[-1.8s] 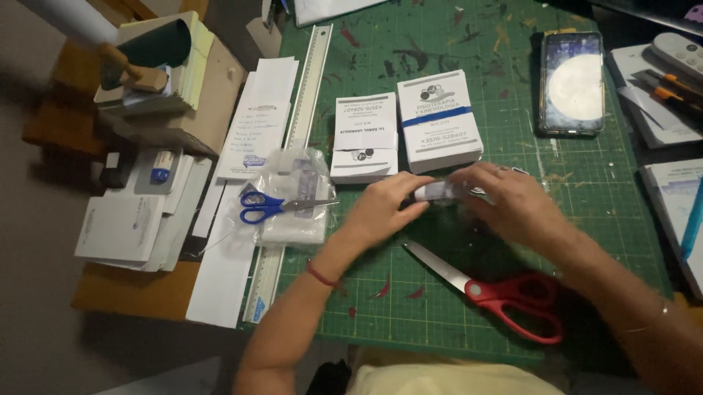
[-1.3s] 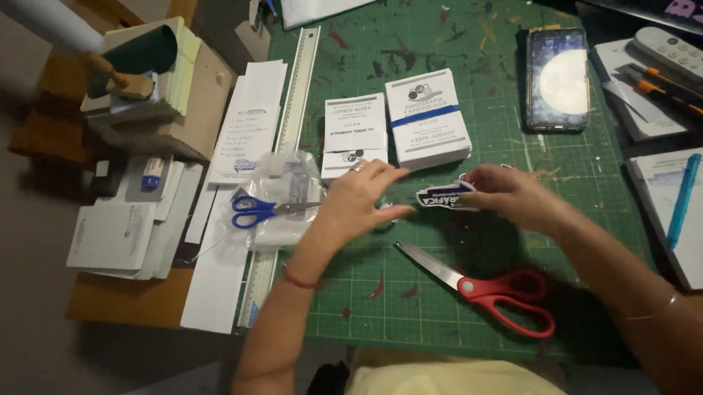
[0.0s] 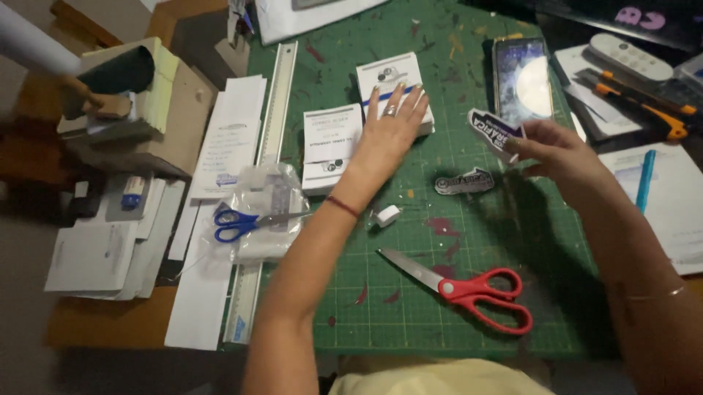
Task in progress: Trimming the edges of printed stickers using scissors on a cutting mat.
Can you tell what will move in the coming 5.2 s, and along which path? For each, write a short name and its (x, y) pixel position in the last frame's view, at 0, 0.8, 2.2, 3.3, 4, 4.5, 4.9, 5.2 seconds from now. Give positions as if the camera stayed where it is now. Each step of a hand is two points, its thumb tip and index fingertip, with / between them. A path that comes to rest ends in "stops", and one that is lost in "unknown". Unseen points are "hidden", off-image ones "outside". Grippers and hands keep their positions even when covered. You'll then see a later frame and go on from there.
red-handled scissors: (461, 292) (461, 292) (461, 292) (461, 292) (461, 292) (461, 292) (456, 285) (476, 284)
stack of purple stickers: (494, 134) (476, 137) (394, 170) (370, 167) stops
single purple arrow sticker: (472, 178) (472, 178) hidden (476, 173) (490, 157) (415, 169) (420, 167) (408, 169)
flyer stack with white band: (331, 147) (332, 113) stops
left hand: (396, 127)/(425, 97) (320, 160)/(347, 112) (385, 183)/(396, 149) (443, 215)/(459, 188) (445, 206)/(450, 187) (406, 179)/(413, 180) (414, 180)/(416, 191) (405, 180)/(408, 186)
right hand: (511, 145)/(509, 137) (496, 149)/(488, 145) (399, 166)/(398, 156) (485, 182)/(477, 166) (514, 152)/(505, 139) (486, 252)/(475, 214) (502, 308)/(476, 264) (499, 312)/(494, 276)

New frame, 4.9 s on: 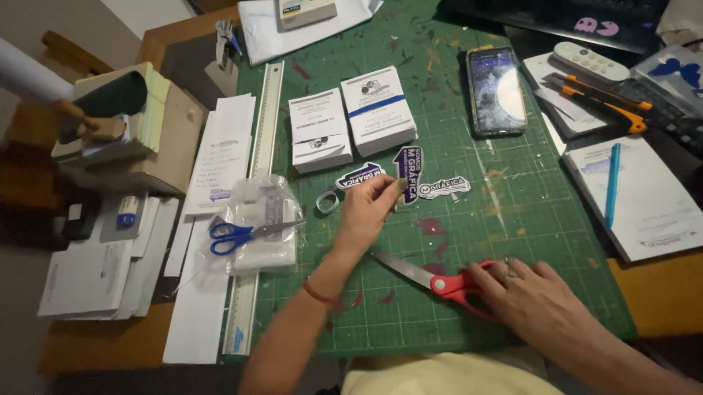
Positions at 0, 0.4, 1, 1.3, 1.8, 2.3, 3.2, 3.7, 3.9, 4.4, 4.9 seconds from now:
red-handled scissors: (450, 286) (470, 285) (486, 264) (494, 263) stops
single purple arrow sticker: (409, 173) (398, 176) (398, 184) (401, 188) (412, 207) stops
purple-framed eyeglasses: hidden hidden hidden outside hidden hidden (464, 291) (464, 309) (468, 287) (419, 243) (418, 236)
left hand: (404, 186)/(406, 196) (396, 186)/(399, 192) (390, 195)/(390, 206) (396, 199)/(394, 208) (405, 208)/(397, 193) (443, 227)/(434, 178) (372, 313)/(391, 293) (451, 295)/(477, 310) (456, 280)/(481, 290) (403, 235)/(421, 249) (407, 225)/(429, 235)
right hand: (496, 306)/(468, 265) (494, 310)/(487, 275) (502, 280)/(513, 260) (658, 178)/(654, 156) unknown

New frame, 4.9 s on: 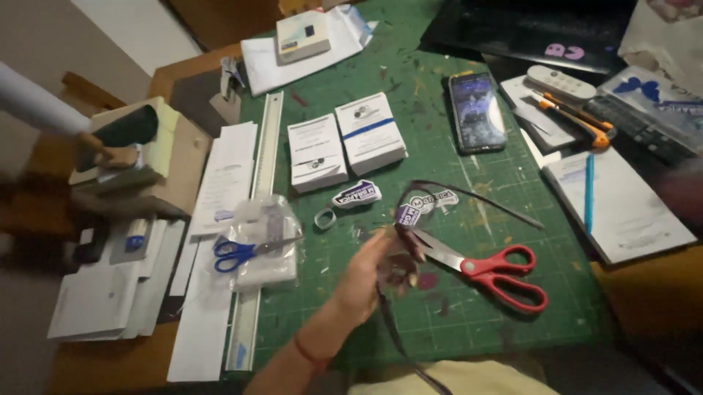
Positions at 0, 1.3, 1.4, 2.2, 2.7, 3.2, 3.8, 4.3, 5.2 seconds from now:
purple-framed eyeglasses: (403, 241) (474, 264) (474, 264) (471, 266) (446, 261) (451, 271) (447, 275) (442, 278) (428, 274)
striped cloth: hidden (467, 261) (478, 256) (476, 255) (451, 305) (461, 308) (453, 322) (455, 316) (447, 322)
left hand: (395, 234)/(416, 243) (439, 275)/(444, 300) (446, 279)/(452, 305) (436, 282)/(448, 306) (423, 263)/(444, 237) (445, 291)/(462, 283) (444, 293)/(456, 290) (439, 291)/(452, 284) (428, 289)/(440, 290)

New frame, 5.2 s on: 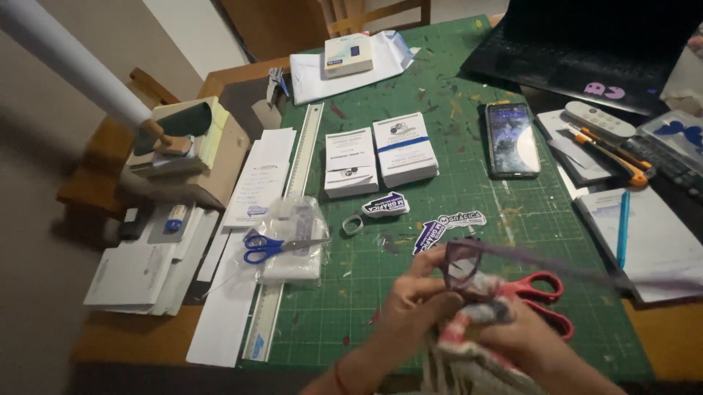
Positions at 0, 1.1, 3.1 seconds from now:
purple-framed eyeglasses: (461, 283) (450, 288) (478, 304)
striped cloth: (472, 338) (459, 349) hidden
left hand: (460, 298)/(470, 302) (446, 295)/(455, 302) (454, 314)/(458, 344)
right hand: (462, 338)/(445, 301) (448, 345)/(434, 309) (603, 312)/(590, 271)

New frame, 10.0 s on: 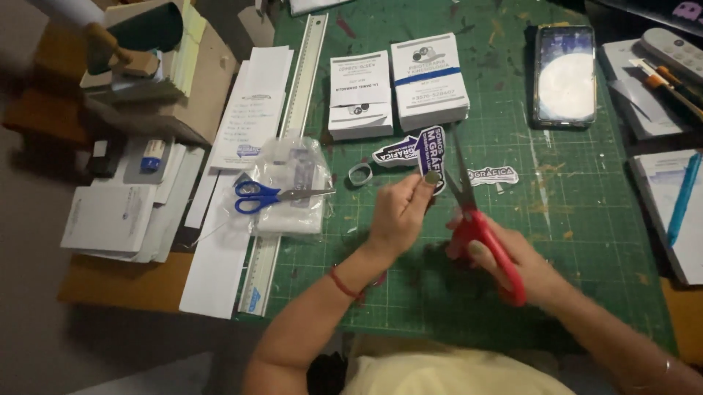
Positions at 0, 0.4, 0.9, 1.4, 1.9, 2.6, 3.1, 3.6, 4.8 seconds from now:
single purple arrow sticker: (432, 157) (448, 163) (442, 162) (446, 167) (449, 168) (448, 167) (447, 166) (450, 165) (471, 172)
left hand: (433, 183)/(429, 206) (442, 192)/(440, 208) (451, 194)/(447, 214) (462, 200)/(454, 224) (464, 198)/(457, 222) (462, 197)/(457, 223) (459, 196)/(459, 222) (451, 193)/(456, 206) (454, 202)/(447, 214)
right hand: (466, 245)/(455, 241) (458, 255)/(451, 252) (461, 259)/(460, 246) (464, 256)/(459, 245) (464, 255)/(461, 242) (466, 254)/(462, 244) (468, 253)/(466, 245) (470, 254)/(468, 247) (471, 260)/(459, 247)

